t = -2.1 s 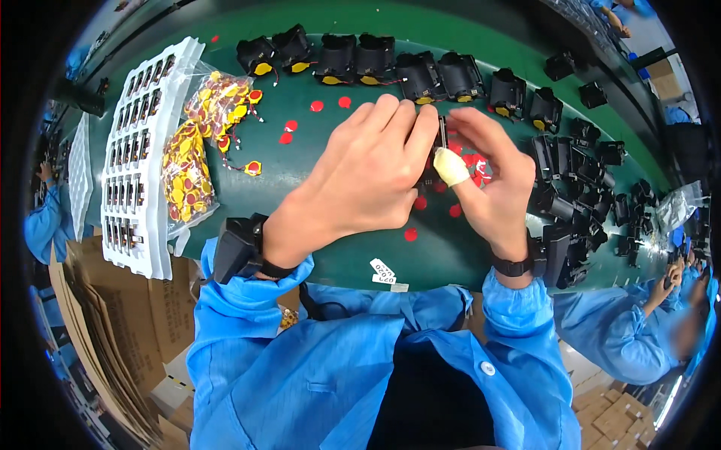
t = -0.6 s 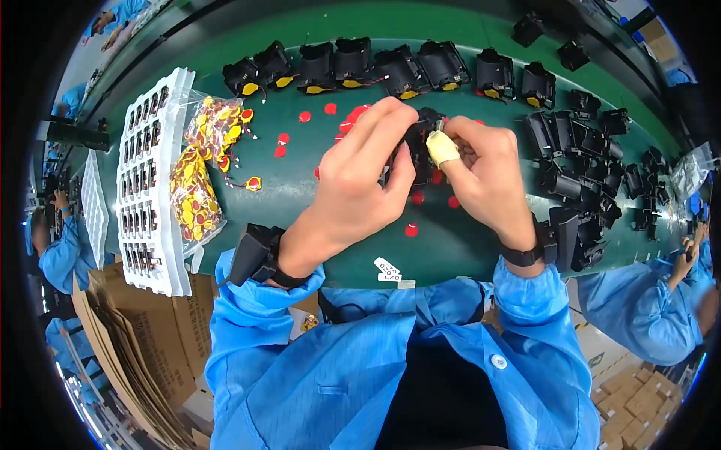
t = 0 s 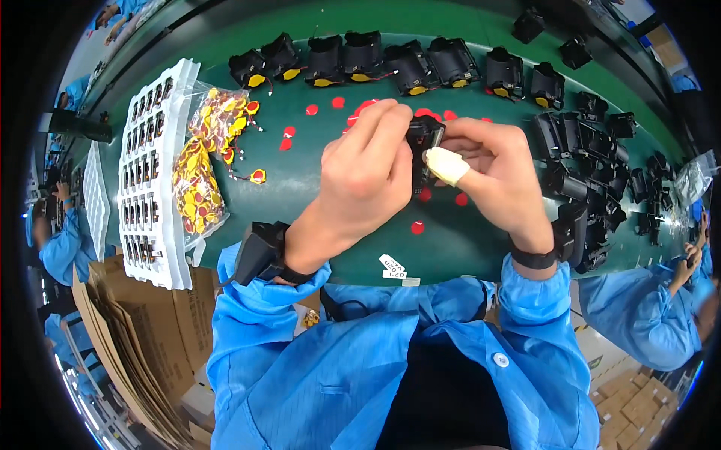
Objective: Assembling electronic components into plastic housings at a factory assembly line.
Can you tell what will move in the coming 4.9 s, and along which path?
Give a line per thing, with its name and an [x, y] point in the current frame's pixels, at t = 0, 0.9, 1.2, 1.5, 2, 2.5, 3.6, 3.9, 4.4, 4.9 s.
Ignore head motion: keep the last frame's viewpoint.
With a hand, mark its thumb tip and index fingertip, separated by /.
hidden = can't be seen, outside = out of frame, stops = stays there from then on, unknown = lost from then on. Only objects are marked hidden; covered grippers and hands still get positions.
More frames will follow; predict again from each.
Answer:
black plastic housing: [421, 152] [407, 163] [396, 161] [425, 152] [438, 51] [357, 1] [310, 8] stops
print head with ribbon cable: [434, 152] [423, 160] [419, 157] [441, 146] hidden hidden [141, 197] [288, 153] [435, 149] [424, 162]
white paper slip: hidden hidden hidden hidden hidden hidden hidden hidden [441, 145] [416, 158]
left hand: [393, 134]/[407, 114] [385, 132]/[387, 120] [377, 125]/[379, 112] [406, 131]/[408, 102] [411, 75]/[422, 37] [338, 12]/outside [158, 204]/[146, 203] [259, 172]/[255, 152] [410, 132]/[408, 125] [423, 164]/[428, 165]
right hand: [432, 158]/[430, 142] [422, 165]/[439, 175] [423, 160]/[432, 167] [449, 145]/[457, 144] [480, 123]/[492, 106] [482, 118]/[483, 110] [506, 135]/[498, 119] [416, 170]/[398, 121] [429, 197]/[435, 103] [425, 192]/[425, 122]

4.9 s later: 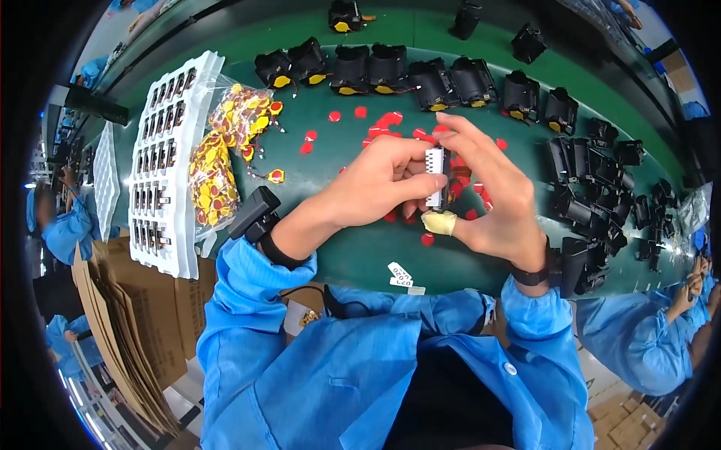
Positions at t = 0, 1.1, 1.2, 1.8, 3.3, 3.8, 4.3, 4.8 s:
black plastic housing: [274, 69] [274, 69] [274, 69] [414, 137] [429, 152] [430, 157] [432, 160] [440, 180]
print head with ribbon cable: [439, 178] [497, 145] [496, 140] [517, 160] hidden [461, 221] [519, 204] [470, 163]
white paper slip: [434, 174] [452, 177] [538, 205] stops
left hand: [438, 180]/[442, 181] [425, 143]/[397, 136] [336, 73]/[308, 72] [395, 161]/[413, 84] [428, 171]/[434, 107] [421, 175]/[433, 108] [422, 181]/[438, 111] [427, 194]/[445, 140]
right hand: [438, 206]/[444, 140] [467, 171]/[521, 95] [469, 168]/[515, 94] [498, 216]/[528, 97] [470, 218]/[477, 203] [494, 227]/[474, 206] [518, 211]/[518, 196] [470, 177]/[483, 171]

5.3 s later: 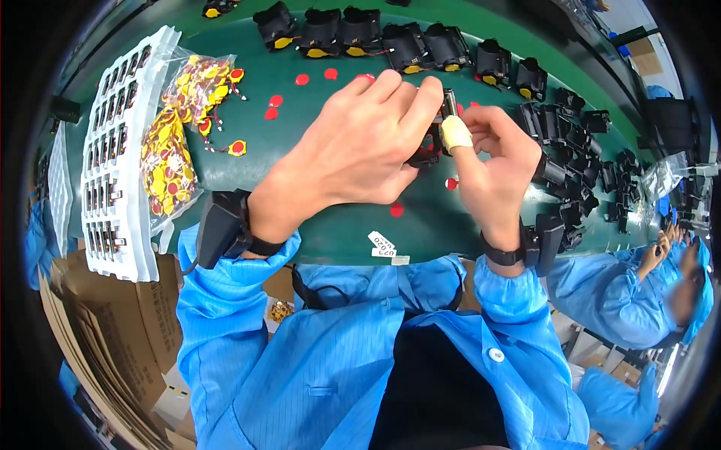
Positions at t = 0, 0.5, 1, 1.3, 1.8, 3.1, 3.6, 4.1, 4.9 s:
black plastic housing: [427, 135] [431, 137] [430, 146] [436, 131] [442, 147] [437, 143] [459, 138] outside outside
print head with ribbon cable: [451, 115] [449, 116] hidden hidden hidden [456, 146] hidden hidden hidden
left hand: [403, 160]/[434, 87] [403, 159]/[436, 86] [402, 167]/[439, 103] [404, 168]/[438, 111] [403, 177]/[438, 118] [414, 184]/[434, 90] [424, 155]/[462, 94] [441, 6]/outside outside
right hand: [450, 124]/[463, 122] [452, 125]/[456, 124] [431, 133]/[447, 138] [429, 128]/[451, 129] [447, 136]/[463, 149] [453, 135]/[457, 149] [462, 119]/[469, 129] [498, 103]/[485, 95] [472, 111]/[466, 111]

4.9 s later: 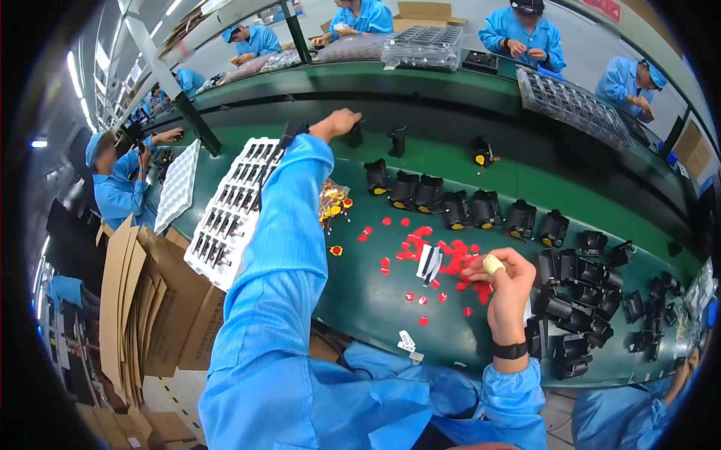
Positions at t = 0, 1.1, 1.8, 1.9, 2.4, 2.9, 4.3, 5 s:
black plastic housing: [354, 134] [497, 263] [504, 250] stops
black plastic housing: [398, 142] [528, 255] stops
clear plastic parts bag: [333, 199] [333, 199] [333, 199] [333, 199] [326, 204] [320, 199] [292, 395] [250, 319]
left hand: [356, 113]/[350, 114] [535, 245]/[514, 239] [442, 241]/[437, 237] [352, 242]/[349, 239] [334, 188]/[311, 173] [312, 168]/[311, 167] [291, 403]/[290, 401] [262, 336]/[258, 331]
right hand: [488, 260]/[483, 260] [593, 296]/[591, 288] [528, 358]/[527, 349] [521, 365]/[520, 354] [446, 299]/[447, 291] [447, 287]/[451, 283] [395, 387]/[389, 378] [422, 391]/[419, 383]

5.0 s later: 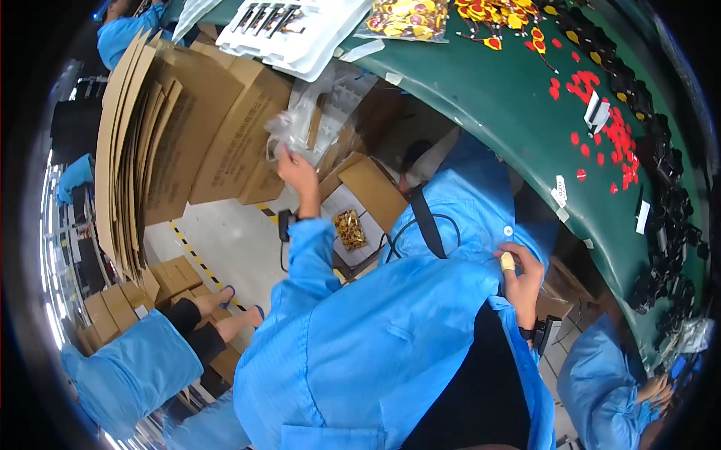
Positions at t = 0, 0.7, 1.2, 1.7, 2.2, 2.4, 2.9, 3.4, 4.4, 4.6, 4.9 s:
black plastic housing: [643, 149] [643, 149] [643, 149] [643, 149] [643, 149] [643, 149] [643, 149] [643, 149] [635, 130] [643, 131] [654, 142]
yellow wired disc component: hidden hidden [542, 54] [655, 127] [653, 131] [653, 129] [693, 165] [709, 187] [652, 142] [651, 141] [665, 153]
left hand: [299, 156]/[295, 149] [466, 126]/[466, 123] [539, 58]/[529, 49] [639, 120]/[635, 121] [633, 133]/[630, 141] [632, 130]/[631, 137] [545, 83]/[537, 72] [645, 145]/[663, 132] [629, 150]/[630, 132] [633, 151]/[636, 131] [649, 157]/[647, 149]
right hand: [504, 258]/[504, 248] [625, 182]/[629, 166] [622, 136]/[627, 124] [642, 137]/[634, 124] [644, 140]/[632, 143] [645, 139]/[633, 139] [685, 177]/[679, 168] [699, 197]/[696, 185] [643, 150]/[641, 155] [643, 150]/[645, 150] [652, 158]/[662, 122]

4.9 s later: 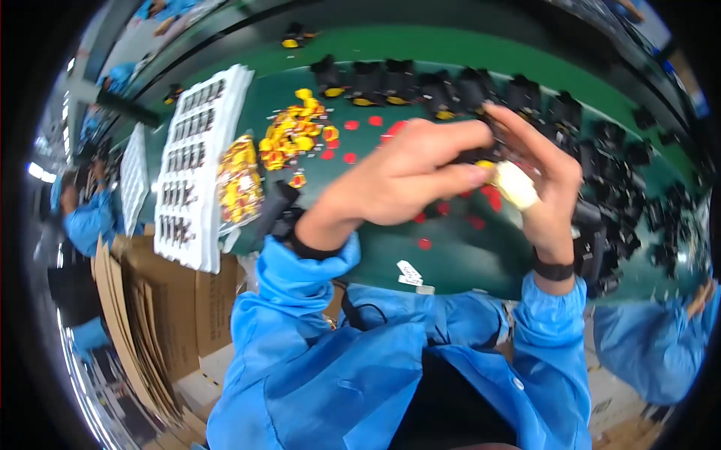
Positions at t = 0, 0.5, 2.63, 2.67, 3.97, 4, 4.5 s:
black plastic housing: [479, 157] [289, 57] [266, 87] stops
black plastic housing: [549, 141] [549, 141] [549, 141] [549, 141] [525, 151] [520, 152] [481, 151]
yellow wired disc component: [484, 170] [299, 63] [270, 99] stops
yellow wired disc component: hidden hidden [489, 149] [488, 150] [556, 142] [542, 145] [486, 165]
left hand: [481, 181]/[487, 163] [308, 70]/[304, 64] [478, 160]/[480, 171] [478, 162]/[477, 171] [533, 151]/[515, 158] [526, 151]/[510, 157] [480, 187]/[483, 154]
right hand: [494, 171]/[495, 109] [519, 141]/[538, 91] [508, 153]/[486, 157] [508, 153]/[487, 156] [584, 148]/[569, 142] [569, 150]/[554, 146] [501, 169]/[500, 166]

